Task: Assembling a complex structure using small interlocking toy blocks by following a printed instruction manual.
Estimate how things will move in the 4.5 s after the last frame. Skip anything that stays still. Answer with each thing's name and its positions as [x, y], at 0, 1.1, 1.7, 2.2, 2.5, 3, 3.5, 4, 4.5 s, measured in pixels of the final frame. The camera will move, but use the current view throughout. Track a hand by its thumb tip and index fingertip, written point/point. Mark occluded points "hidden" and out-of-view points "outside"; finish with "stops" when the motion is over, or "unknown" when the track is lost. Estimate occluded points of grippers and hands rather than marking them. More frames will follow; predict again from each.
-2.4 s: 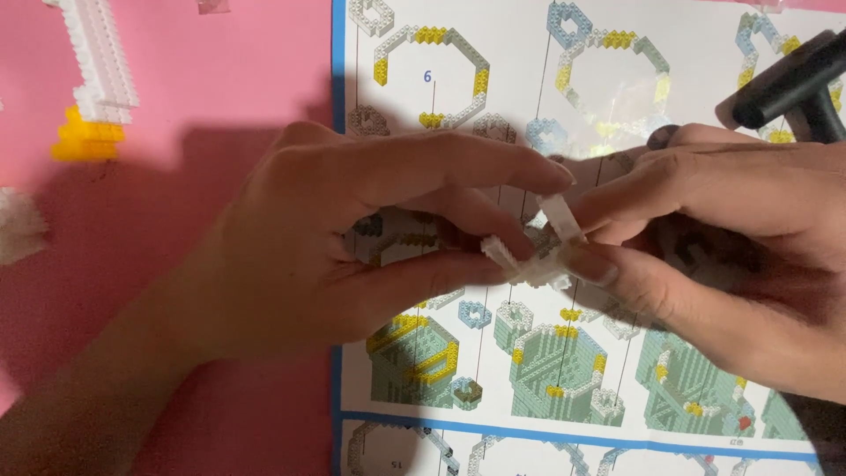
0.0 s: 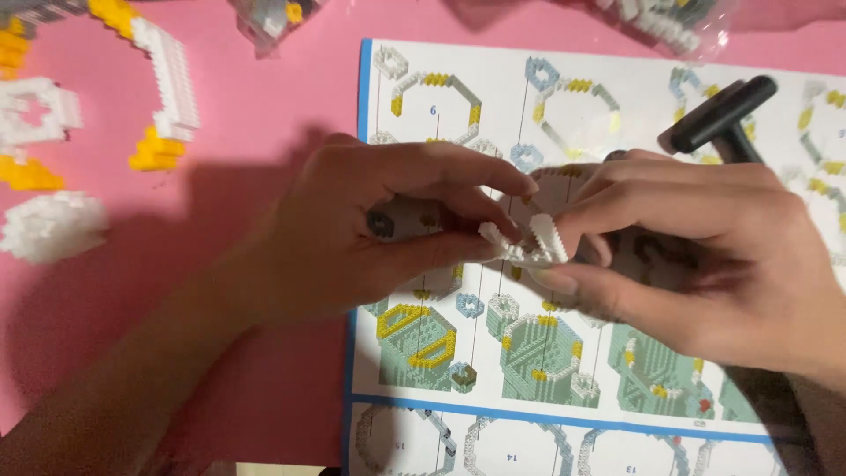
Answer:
white U-shaped block assembly: [529, 246] [533, 230] [543, 200] [544, 200] [543, 193] [495, 102] [496, 103] [501, 109] [504, 111]
left hand: [492, 257]/[523, 189] [488, 224]/[517, 188] [497, 209]/[499, 176] [499, 209]/[499, 181] [496, 199]/[496, 173] [446, 123]/[437, 111] [447, 126]/[435, 109] [451, 128]/[447, 112] [457, 129]/[452, 115]
right hand: [541, 280]/[540, 252] [537, 271]/[561, 238] [567, 231]/[558, 196] [575, 231]/[566, 196] [573, 232]/[566, 198] [525, 303]/[539, 277] [526, 305]/[534, 288] [521, 300]/[544, 293] [512, 304]/[564, 293]

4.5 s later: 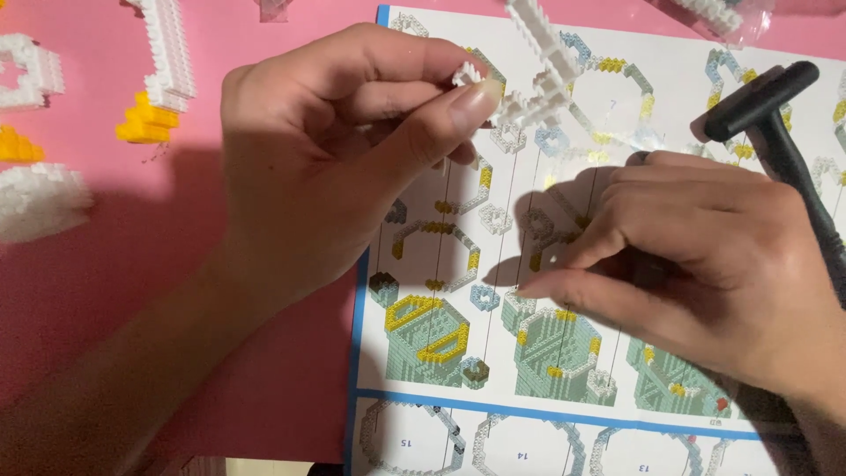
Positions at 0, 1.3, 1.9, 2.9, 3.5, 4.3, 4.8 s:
white U-shaped block assembly: [531, 82] [537, 87] [540, 92] [558, 257] [566, 238] [555, 181] [544, 167]
left hand: [479, 101]/[472, 86] [479, 107]/[472, 90] [482, 113]/[478, 89] [527, 239]/[554, 207] [521, 224]/[569, 159] [528, 200]/[531, 177] [511, 186]/[519, 127]
right hand: [525, 294]/[581, 284] [508, 301]/[600, 293] [512, 307]/[610, 298] [557, 315]/[562, 184] [587, 287]/[606, 200] [566, 229]/[622, 174] [579, 204]/[586, 178]

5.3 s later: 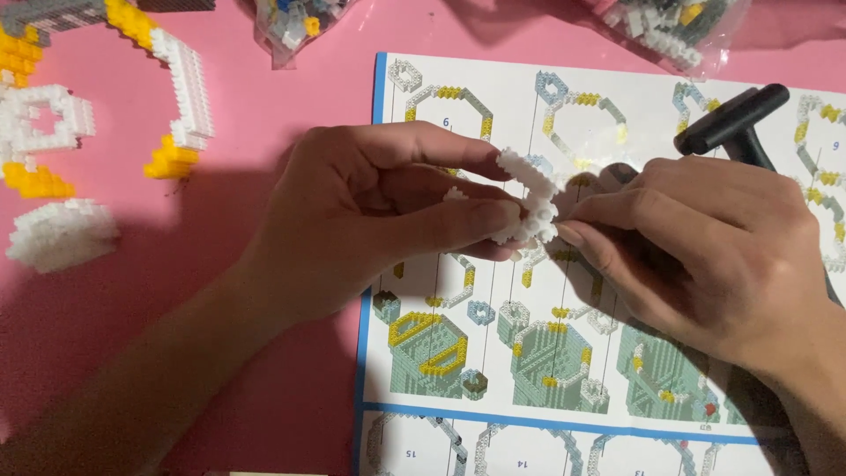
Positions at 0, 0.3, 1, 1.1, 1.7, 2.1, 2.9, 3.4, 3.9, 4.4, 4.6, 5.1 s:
white U-shaped block assembly: [524, 198] [524, 193] [495, 116] [496, 117] [491, 155] [506, 182] [565, 202] [552, 204] [558, 218] [548, 221] [548, 215] [549, 225]
left hand: [490, 221]/[516, 164] [487, 211]/[507, 160] [459, 151]/[486, 109] [462, 172]/[483, 113] [474, 188]/[472, 139] [487, 205]/[487, 161] [506, 232]/[485, 207] outside outside outside outside outside
right hand: [564, 230]/[568, 209] [562, 232]/[573, 211] [598, 221]/[578, 200] [608, 214]/[591, 192] [542, 243]/[543, 215] [561, 227]/[565, 206] [612, 203]/[580, 163] [583, 200]/[560, 181] [597, 217]/[563, 188] [585, 215]/[554, 192] [584, 211]/[554, 194] [584, 217]/[553, 200]

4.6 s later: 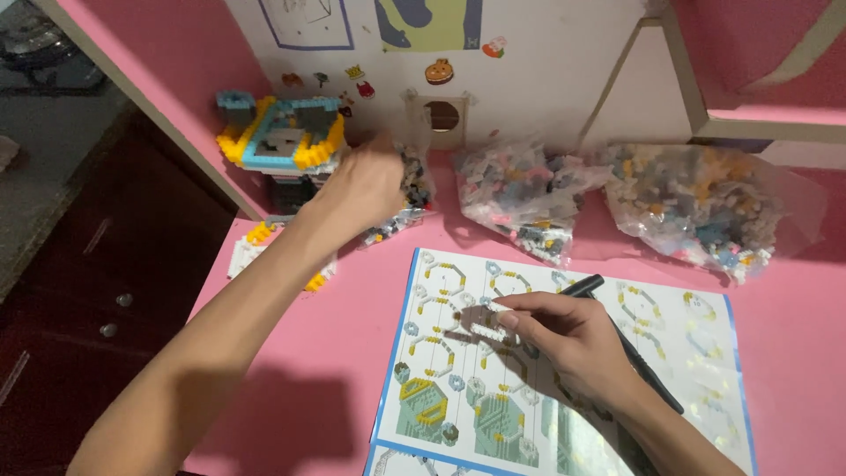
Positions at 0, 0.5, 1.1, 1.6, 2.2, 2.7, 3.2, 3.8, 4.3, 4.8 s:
white U-shaped block assembly: [492, 320] [491, 323] [499, 318] [500, 318] [498, 321] [493, 319] [482, 323] [478, 332] [481, 331] [483, 327]
tiny white brick: hidden hidden [449, 178] [483, 294] [485, 304] [486, 289] hidden hidden hidden hidden
left hand: [379, 184]/[378, 190] [390, 184]/[384, 185] [448, 186]/[444, 184] [483, 307]/[486, 288] [481, 307]/[486, 302] [476, 296]/[481, 289] [466, 288]/[476, 283] [470, 294]/[488, 295] [474, 301]/[489, 291] [468, 299]/[486, 303]
right hand: [507, 317]/[496, 311] [505, 317]/[493, 312] [513, 310]/[501, 305] [517, 310]/[509, 306] [517, 315]/[510, 303] [505, 324]/[508, 316] [497, 331]/[499, 323] [500, 332]/[498, 324] [501, 329]/[501, 315] [503, 323]/[501, 309]

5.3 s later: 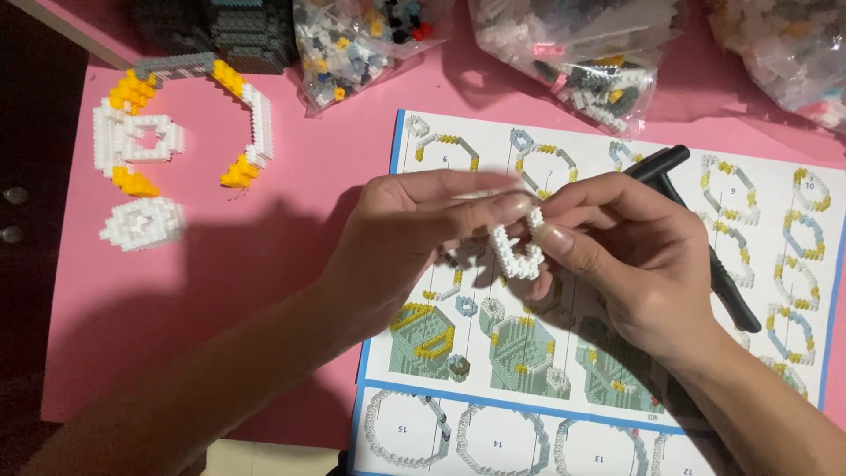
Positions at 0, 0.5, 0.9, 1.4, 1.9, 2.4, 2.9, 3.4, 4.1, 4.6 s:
white U-shaped block assembly: [518, 247] [533, 244] [521, 245] [522, 245] [520, 244] [510, 244] [510, 243] [506, 246] [498, 255] [497, 256]
tiny white brick: hidden hidden hidden hidden hidden [525, 212] [515, 215] [511, 222] [503, 231] [502, 234]
left hand: [511, 212]/[522, 177] [505, 210]/[519, 160] [511, 213]/[520, 174] [511, 214]/[522, 176] [513, 213]/[521, 175] [512, 217]/[518, 179] [485, 174]/[520, 190] [487, 202]/[507, 194] [490, 219]/[518, 206] [491, 221]/[510, 204]
right hand: [548, 241]/[544, 218] [554, 233]/[565, 220] [549, 233]/[565, 226] [548, 229]/[567, 224] [546, 230]/[563, 224] [543, 231]/[562, 221] [541, 231]/[559, 221] [537, 237]/[536, 205] [529, 245]/[533, 215] [527, 240]/[539, 227]

